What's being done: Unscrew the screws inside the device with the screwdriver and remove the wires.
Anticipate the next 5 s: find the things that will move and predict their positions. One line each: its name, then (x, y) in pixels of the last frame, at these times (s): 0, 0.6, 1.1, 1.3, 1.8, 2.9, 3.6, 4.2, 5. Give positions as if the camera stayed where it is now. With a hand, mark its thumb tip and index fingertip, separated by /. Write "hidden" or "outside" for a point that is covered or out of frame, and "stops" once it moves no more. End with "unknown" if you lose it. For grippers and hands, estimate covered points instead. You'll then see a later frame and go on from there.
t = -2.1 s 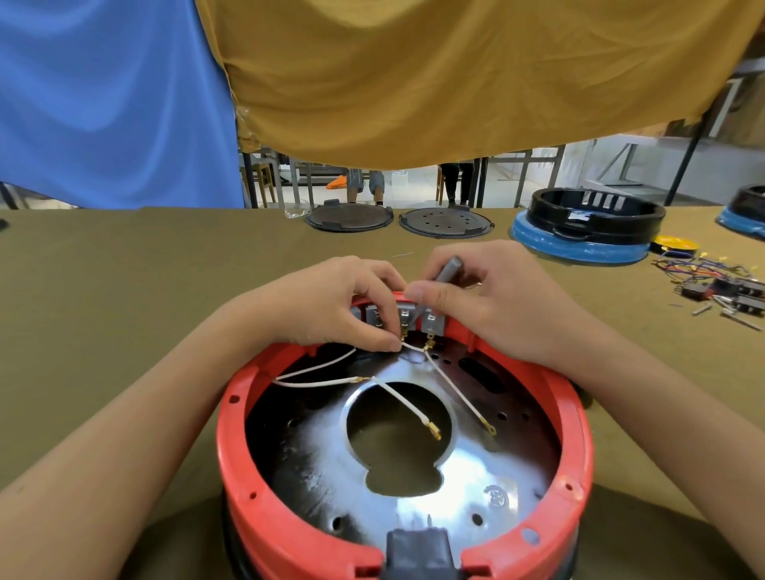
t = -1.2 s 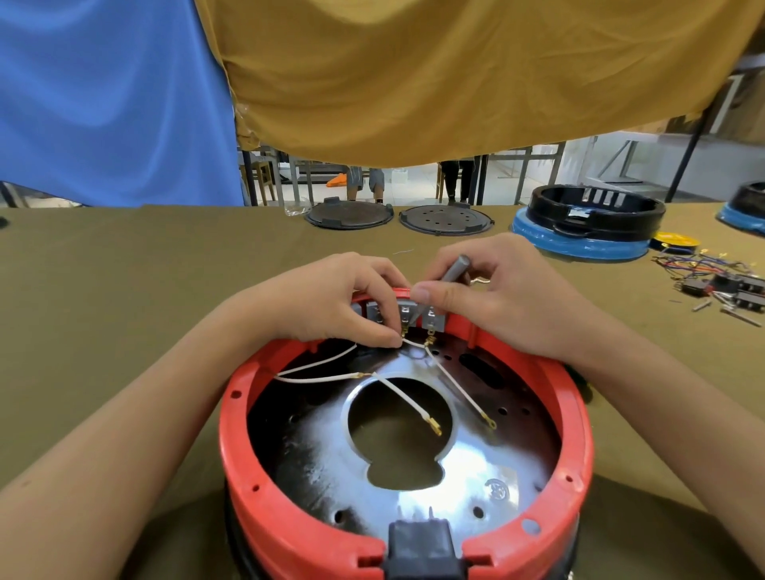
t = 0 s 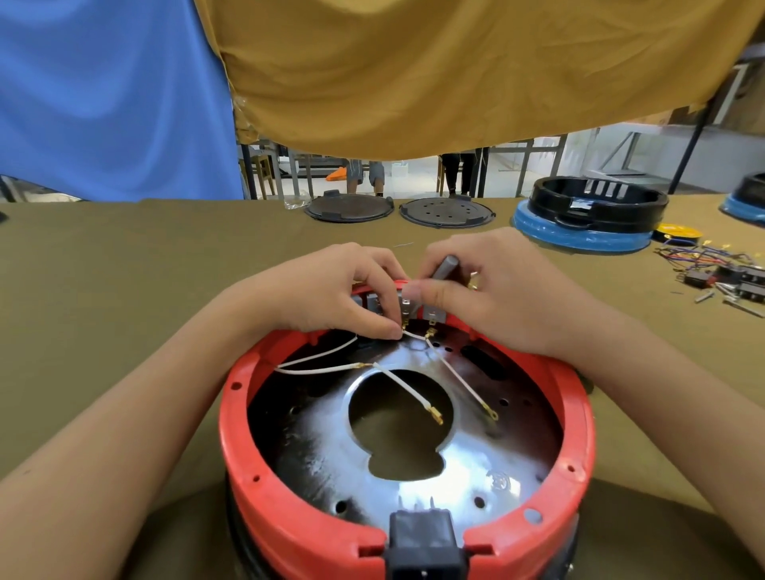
gray metal screwdriver: (435, 279) (434, 277) (437, 273) (435, 277) (437, 272) (437, 272) (448, 280) (451, 289) (446, 281)
right hand: (404, 288)/(418, 300) (404, 281)/(426, 299) (412, 257)/(431, 285) (406, 265)/(424, 289) (412, 251)/(430, 281) (411, 254)/(430, 284) (426, 271)/(436, 296) (414, 299)/(420, 313) (423, 259)/(437, 293)

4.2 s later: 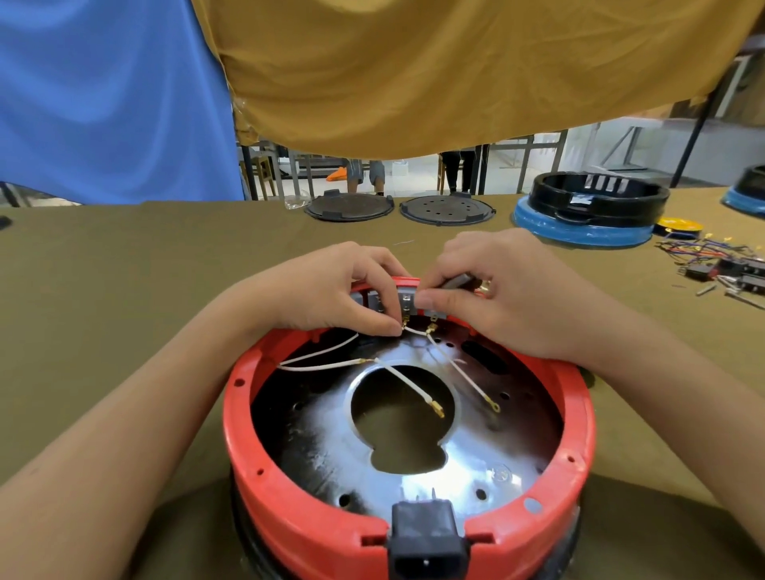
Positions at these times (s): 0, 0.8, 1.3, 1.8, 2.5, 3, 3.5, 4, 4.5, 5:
gray metal screwdriver: (451, 283) (446, 276) (441, 275) (436, 277) (437, 272) (440, 271) (436, 274) (441, 270) stops
round red device housing: (409, 423) (406, 423) (409, 423) (412, 423) (413, 424) (413, 423) (413, 424) (412, 424) (410, 424) (422, 433)
left hand: (404, 330)/(403, 329) (405, 330)/(405, 331) (404, 332)/(404, 331) (404, 330)/(403, 331) (403, 331)/(403, 331) (404, 332)/(404, 333) (403, 332)/(404, 331) (404, 333)/(405, 332) (403, 327)/(404, 320) (389, 328)/(393, 284)
right hand: (415, 295)/(421, 309) (423, 255)/(437, 288) (419, 246)/(437, 286) (413, 249)/(435, 283) (415, 242)/(431, 282) (424, 237)/(433, 278) (412, 247)/(433, 284) (423, 235)/(432, 276) (426, 234)/(436, 274) (419, 245)/(426, 276)

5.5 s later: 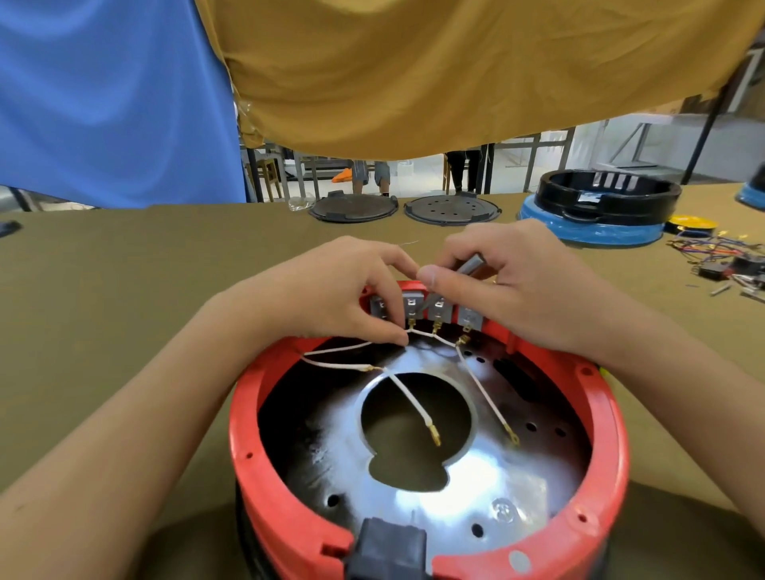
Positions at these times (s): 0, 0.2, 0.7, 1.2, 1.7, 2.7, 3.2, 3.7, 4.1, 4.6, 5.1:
gray metal screwdriver: (463, 270) (459, 272) (445, 273) (445, 274) (445, 277) (444, 272) (444, 275) (446, 270) stops
right hand: (419, 266)/(433, 294) (415, 276)/(429, 297) (417, 247)/(431, 283) (418, 247)/(436, 286) (416, 250)/(439, 288) (421, 236)/(433, 277) (419, 243)/(435, 283) (420, 234)/(436, 274) (420, 238)/(434, 278) (420, 237)/(432, 274) (417, 235)/(433, 280)

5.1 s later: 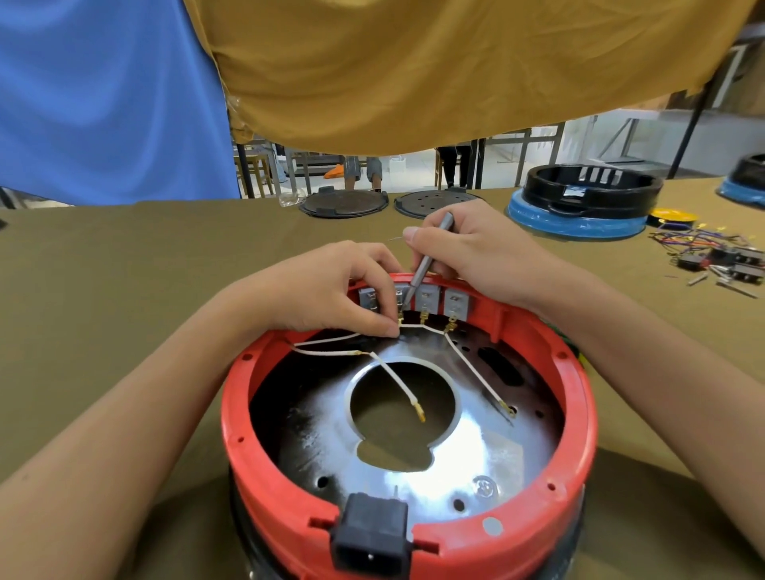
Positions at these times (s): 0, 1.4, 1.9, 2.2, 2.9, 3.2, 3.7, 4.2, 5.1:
gray metal screwdriver: (428, 259) (428, 259) (426, 261) (428, 262) (436, 255) (425, 254) (444, 258) (432, 266) (431, 259)
left hand: (403, 330)/(399, 330) (399, 331)/(392, 327) (400, 332)/(395, 330) (399, 331)/(396, 328) (397, 324)/(392, 310) (358, 335)/(367, 299) (391, 312)/(390, 305) (396, 330)/(395, 328) (401, 330)/(404, 326)
right hand: (403, 227)/(419, 271) (406, 226)/(419, 269) (407, 226)/(420, 269) (406, 226)/(418, 269) (415, 219)/(425, 261) (406, 226)/(416, 262) (417, 229)/(432, 265) (401, 251)/(423, 282) (406, 224)/(419, 267)

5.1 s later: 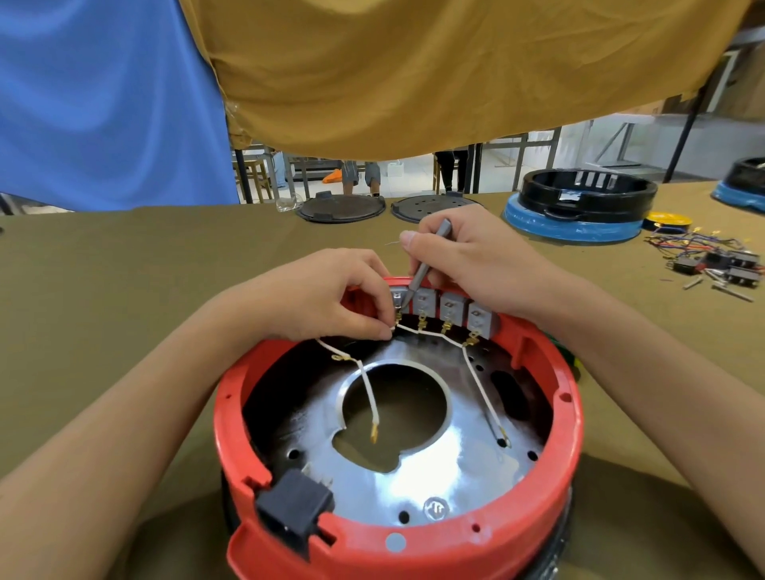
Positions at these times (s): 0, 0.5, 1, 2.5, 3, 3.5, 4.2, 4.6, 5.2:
gray metal screwdriver: (426, 264) (427, 265) (425, 265) (428, 273) (451, 264) (451, 267) (453, 266) (443, 266) (435, 267)
round red device housing: (398, 425) (396, 424) (400, 424) (402, 424) (406, 425) (408, 427) (380, 440) (392, 416) (393, 416)
left hand: (396, 336)/(399, 331) (395, 335)/(396, 333) (397, 336)/(400, 334) (400, 338)/(398, 324) (407, 347)/(416, 339) (401, 341)/(416, 337) (402, 318)/(423, 295) (375, 302)/(389, 290) (394, 334)/(401, 330)
right hand: (401, 229)/(414, 272) (405, 232)/(418, 273) (400, 230)/(417, 274) (402, 235)/(419, 276) (425, 222)/(436, 267) (425, 224)/(440, 269) (424, 217)/(441, 272) (414, 232)/(439, 271) (406, 235)/(424, 276)

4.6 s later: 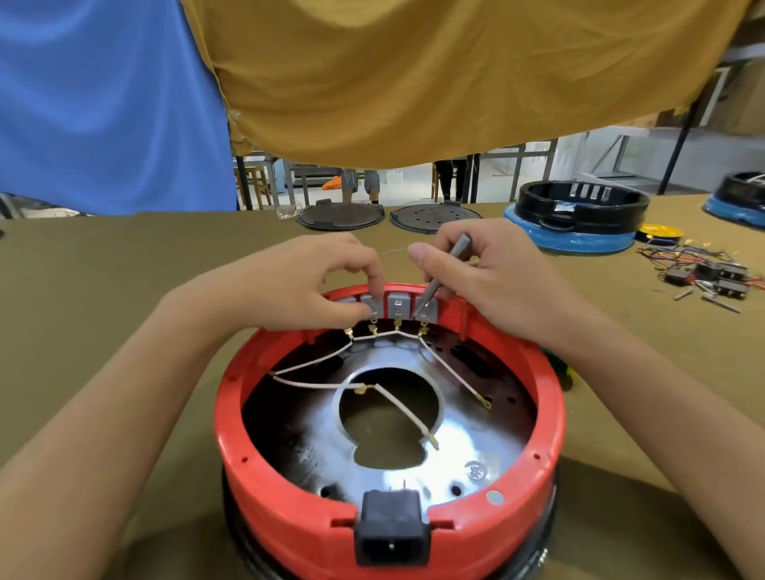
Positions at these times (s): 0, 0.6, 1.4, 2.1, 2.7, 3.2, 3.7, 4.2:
left hand: (374, 310)/(388, 299) (392, 342)/(399, 338) (395, 344)/(405, 340) (394, 342)/(398, 341) stops
right hand: (412, 244)/(436, 281) (405, 246)/(422, 286) stops

